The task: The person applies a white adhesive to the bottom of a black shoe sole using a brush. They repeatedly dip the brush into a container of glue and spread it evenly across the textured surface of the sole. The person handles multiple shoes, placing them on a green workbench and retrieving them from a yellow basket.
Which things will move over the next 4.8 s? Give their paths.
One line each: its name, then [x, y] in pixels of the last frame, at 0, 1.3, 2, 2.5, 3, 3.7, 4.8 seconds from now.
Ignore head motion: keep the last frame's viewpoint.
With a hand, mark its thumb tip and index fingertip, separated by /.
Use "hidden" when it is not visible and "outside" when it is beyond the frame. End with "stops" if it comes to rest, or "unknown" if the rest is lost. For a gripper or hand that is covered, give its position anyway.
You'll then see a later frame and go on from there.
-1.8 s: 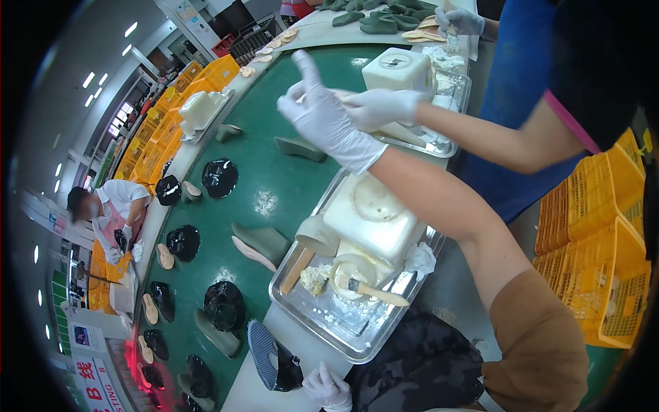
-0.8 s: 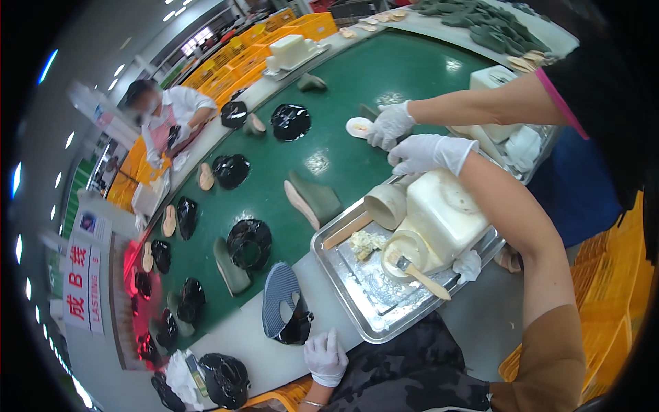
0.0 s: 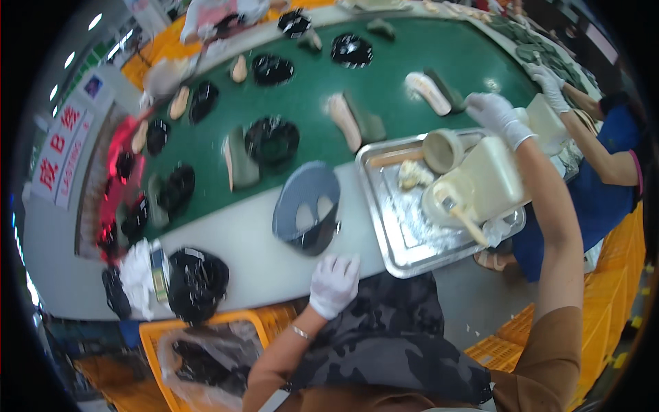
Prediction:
glossy black shoe upper with mesh lining: [307, 208] [362, 106] [379, 103] [362, 108] [362, 108] [376, 76] [330, 129]
left hand: [353, 270]/[356, 257] [401, 310]/[406, 305] [403, 308]/[406, 304] [401, 299]/[404, 293] [319, 215]/[317, 196] [318, 206]/[312, 183] [320, 196]/[312, 179]
right hand: [471, 106]/[470, 104] [400, 115]/[393, 121] [401, 102]/[401, 106] [373, 170]/[372, 169] [398, 100]/[406, 101] [383, 77]/[390, 85] [305, 221]/[301, 213]

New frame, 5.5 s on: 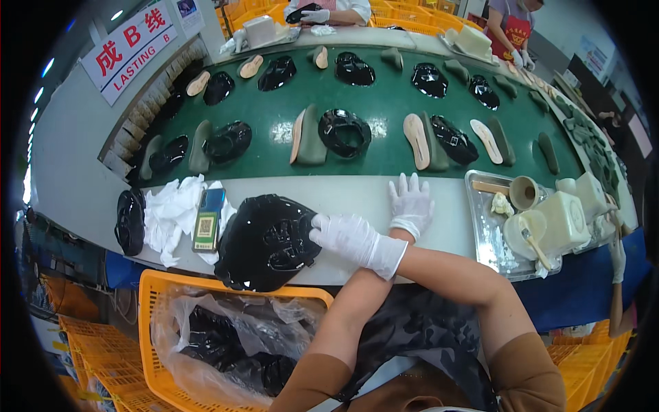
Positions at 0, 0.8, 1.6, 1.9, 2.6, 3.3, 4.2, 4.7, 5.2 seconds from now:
glossy black shoe upper with mesh lining: [266, 242] [353, 164] [450, 228] [444, 236] [482, 256] [484, 270] [479, 243] [475, 247] [469, 241]
wooden-handled glue brush: [535, 247] [535, 247] [535, 247] [540, 240] [552, 239] [567, 226] [562, 232] [556, 221] [560, 233]
left hand: [430, 204]/[424, 182] [412, 196]/[423, 171] [444, 235]/[441, 218] [443, 243]/[443, 226] [486, 256]/[484, 253] [489, 265]/[482, 263] [484, 246]/[479, 232] [479, 253]/[477, 236] [472, 257]/[470, 231]
right hand: [327, 238]/[324, 234] [421, 193]/[420, 176] [534, 267]/[530, 259] [546, 247]/[547, 236] [570, 236]/[563, 231] [572, 212]/[571, 222] [570, 228]/[566, 221] [569, 215]/[567, 205] [574, 235]/[569, 226]

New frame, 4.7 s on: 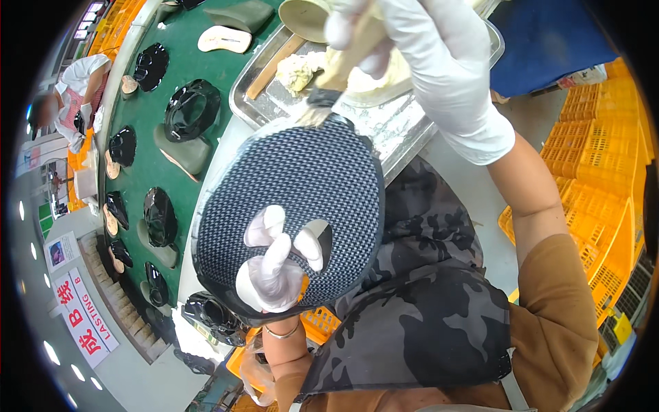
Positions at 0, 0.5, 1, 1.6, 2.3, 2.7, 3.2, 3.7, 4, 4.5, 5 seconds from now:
glossy black shoe upper with mesh lining: [289, 214] [278, 212] [260, 205] [245, 196] [222, 207] [211, 266] [223, 238] [210, 191] [210, 172] [210, 17] [239, 12]
wooden-handled glue brush: [342, 64] [388, 66] [380, 84] [352, 102] [376, 172] [369, 207] [360, 157] outside outside outside outside
left hand: [281, 244]/[274, 208] [292, 239]/[266, 206] [284, 217]/[247, 201] [264, 196]/[234, 176] [240, 200]/[216, 170] [201, 253]/[194, 198] [226, 231]/[199, 199] [228, 196]/[215, 174] [234, 179]/[211, 156] [203, 37]/[195, 29] [227, 11]/[220, 11]
right hand: [365, 5]/outside [451, 25]/[416, 15] [427, 32]/[405, 22] [367, 73]/[364, 38] [380, 132]/[374, 98] [381, 170]/[388, 124] [348, 140]/[351, 111] outside outside outside outside

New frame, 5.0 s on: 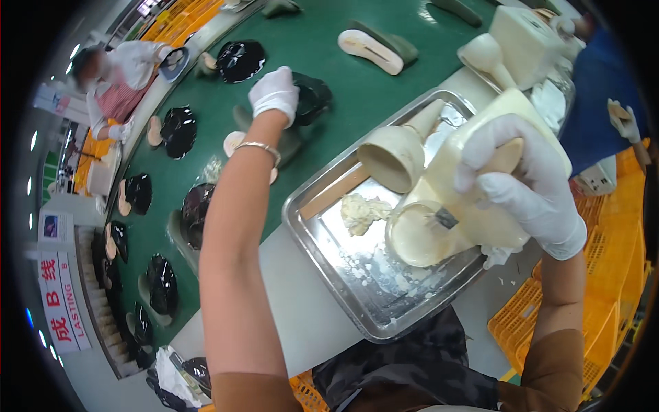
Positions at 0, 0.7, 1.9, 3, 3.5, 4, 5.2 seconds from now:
glossy black shoe upper with mesh lining: [308, 99] [263, 187] stops
glossy black shoe upper with mesh lining: [198, 375] [198, 375] [246, 347] [317, 358] [354, 370] [354, 358] [324, 346]
wooden-handled glue brush: [472, 191] [475, 158] [382, 297] [433, 310] [385, 381] [383, 376] [430, 313]
left hand: [292, 86]/[284, 82] [283, 349]/[275, 339] [251, 371]/[234, 357] [305, 374]/[316, 348] [343, 377]/[366, 354] [340, 373]/[356, 347] [323, 370]/[319, 353]
right hand: [482, 181]/[474, 152] [490, 118]/[472, 94] [376, 302]/[371, 295] [460, 305]/[462, 290] [366, 370]/[360, 381] [351, 381]/[352, 381] [489, 301]/[477, 276]

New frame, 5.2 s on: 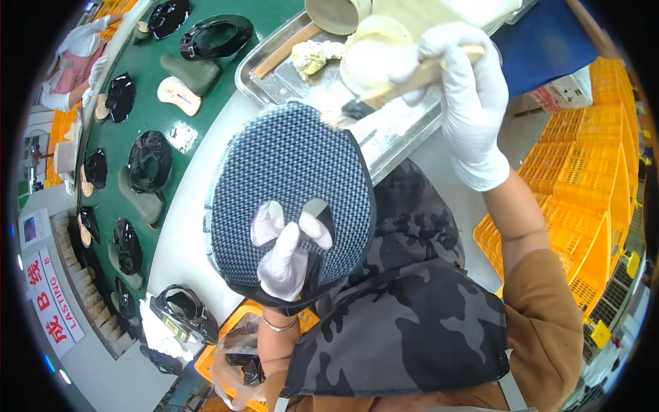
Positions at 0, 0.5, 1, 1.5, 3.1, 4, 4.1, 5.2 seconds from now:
glossy black shoe upper with mesh lining: [290, 206] [282, 195] [276, 180] [278, 167] [221, 41] outside outside [152, 126]
wooden-handled glue brush: [396, 88] [378, 63] [379, 84] [386, 139] outside outside outside outside
left hand: [291, 232]/[284, 211] [284, 221]/[253, 195] [275, 195]/[275, 169] [256, 179]/[260, 145] [195, 59]/[188, 36] outside outside [193, 297]/[178, 293]
right hand: [455, 51]/[433, 37] [432, 20]/[416, 4] [415, 50]/[412, 30] [387, 108]/[384, 80] outside outside outside outside

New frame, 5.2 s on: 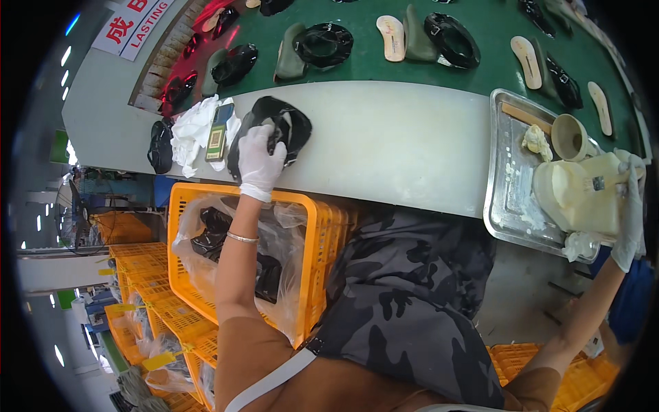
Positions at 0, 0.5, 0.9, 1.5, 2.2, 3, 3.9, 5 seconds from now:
glossy black shoe upper with mesh lining: [274, 134] [248, 108] [344, 124] [475, 209] [479, 232] [477, 203] [487, 190] [515, 188]
wooden-handled glue brush: [612, 180] [614, 180] [588, 186] [587, 201] [589, 197] [600, 213] [598, 217] [583, 214]
left hand: [278, 145]/[272, 129] [232, 126]/[219, 108] [355, 147]/[356, 134] [475, 203]/[478, 195] [484, 227]/[496, 225] [495, 201]/[484, 195] [485, 204]/[499, 175] [521, 166]/[507, 131]
right hand: [630, 171]/[627, 158] [631, 170]/[631, 157] [593, 186]/[599, 176] [599, 202]/[599, 193] [580, 199]/[581, 195] [607, 205]/[603, 205] [619, 231]/[617, 219] [594, 203]/[596, 193]

